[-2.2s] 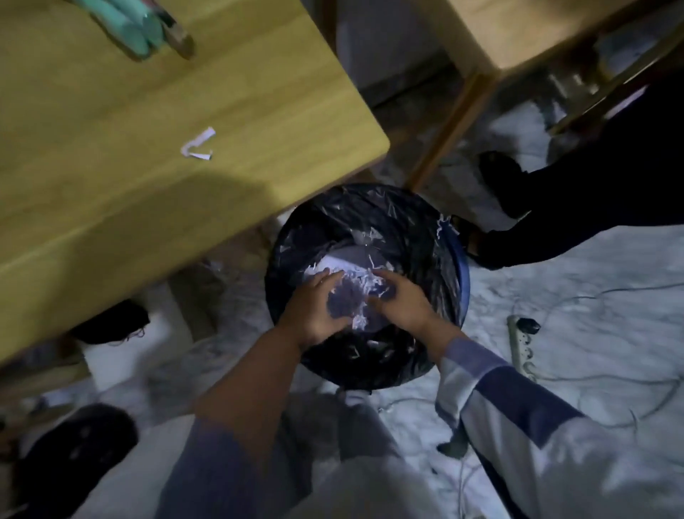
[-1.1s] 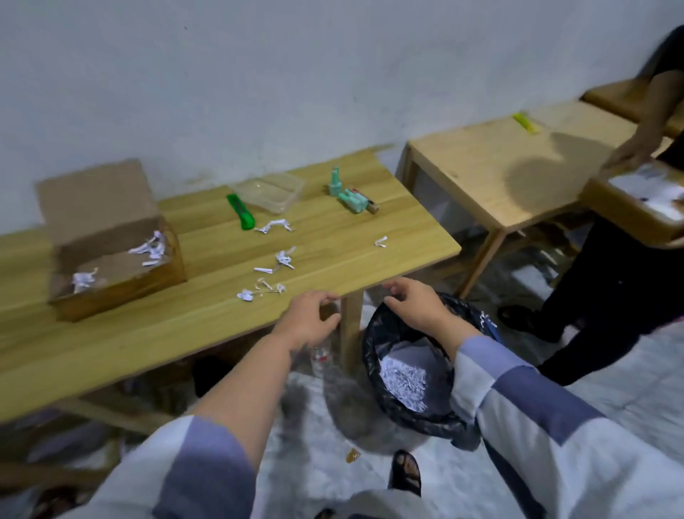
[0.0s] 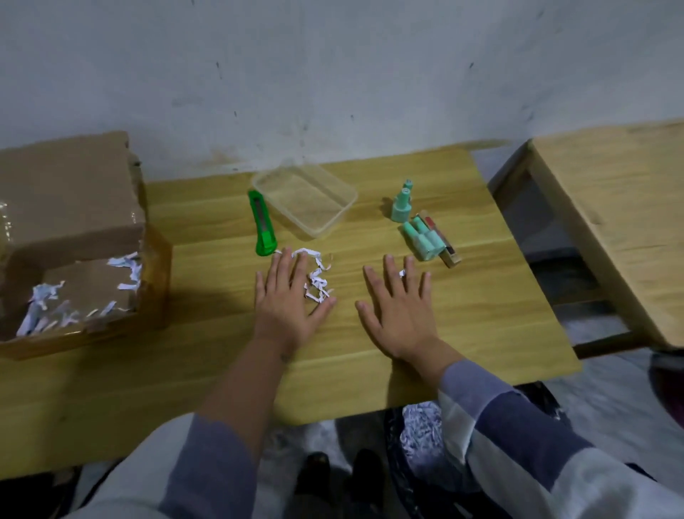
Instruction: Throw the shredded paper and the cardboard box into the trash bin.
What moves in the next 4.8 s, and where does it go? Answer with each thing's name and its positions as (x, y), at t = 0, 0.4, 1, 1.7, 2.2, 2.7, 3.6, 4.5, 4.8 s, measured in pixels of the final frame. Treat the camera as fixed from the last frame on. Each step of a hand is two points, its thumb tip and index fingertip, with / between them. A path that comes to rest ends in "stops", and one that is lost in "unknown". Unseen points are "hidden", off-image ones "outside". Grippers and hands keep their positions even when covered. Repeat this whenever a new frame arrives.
loose white paper scraps: (315, 278) (392, 301) (443, 317) (455, 337) (529, 433) hidden hidden hidden hidden
open cardboard box: (75, 257) (75, 257) (75, 257) (75, 257) (75, 257) (75, 257) (75, 257) (138, 251) (219, 262)
left hand: (333, 297)/(303, 255) (398, 316)/(395, 277) (442, 331)/(441, 278) (403, 310)/(406, 271) (409, 315)/(405, 273) (397, 307)/(399, 277) (65, 325)/(54, 306) (38, 334)/(5, 264) (111, 334)/(98, 266)
right hand: (360, 301)/(371, 266) (424, 316)/(431, 285) (456, 322)/(474, 292) (459, 355)/(451, 341) (533, 433)/(529, 411) (505, 378)/(497, 359) (128, 286)/(123, 262) (152, 197)/(161, 158) (244, 216)/(265, 173)

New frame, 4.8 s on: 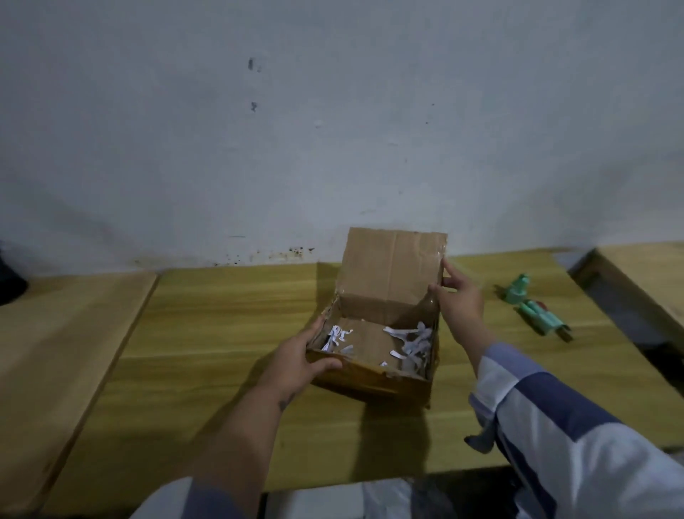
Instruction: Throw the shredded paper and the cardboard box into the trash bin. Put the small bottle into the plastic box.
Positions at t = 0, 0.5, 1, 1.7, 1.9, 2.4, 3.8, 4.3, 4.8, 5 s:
open cardboard box: (383, 323) (595, 433) outside outside outside outside hidden hidden hidden hidden
bunch of small mint-green bottles: (537, 309) (537, 309) (537, 309) (537, 309) (537, 309) (537, 309) (522, 303) (531, 282) (518, 277) (508, 245)
clear plastic box: (440, 280) (440, 280) (440, 280) (440, 280) (440, 280) (440, 280) (441, 277) (447, 267) stops
green utility knife: (408, 299) (408, 299) (408, 299) (408, 299) (408, 299) (408, 299) (408, 299) (398, 267) (395, 272) (394, 273)
left hand: (344, 366)/(324, 315) outside/(540, 432) outside outside outside outside/(679, 518) (441, 300)/(416, 256) (466, 286)/(414, 249) (443, 280)/(411, 254) (438, 278)/(413, 256)
right hand: (432, 287)/(445, 259) outside outside outside outside outside (528, 317)/(530, 297) (518, 275)/(524, 268) (502, 277)/(507, 269) (490, 250)/(494, 242)

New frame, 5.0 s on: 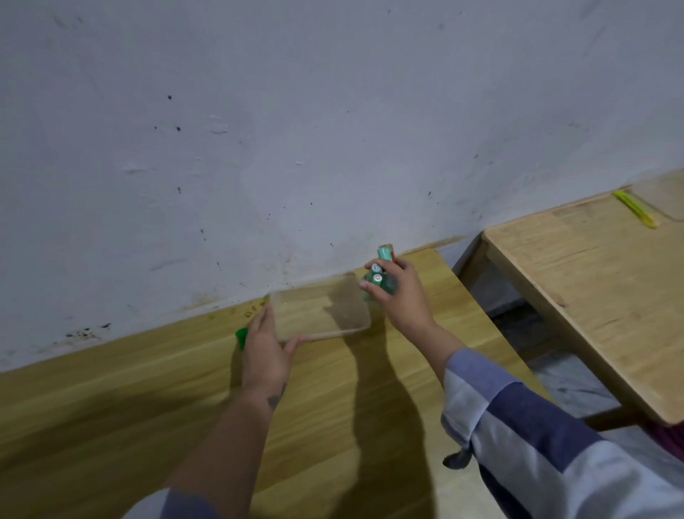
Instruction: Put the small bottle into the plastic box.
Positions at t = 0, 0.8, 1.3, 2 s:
bunch of small mint-green bottles: (382, 272) (312, 305) (311, 307) (308, 313)
right hand: (360, 285)/(365, 269) (305, 328)/(292, 290) (309, 322)/(302, 295) (308, 314)/(297, 299)

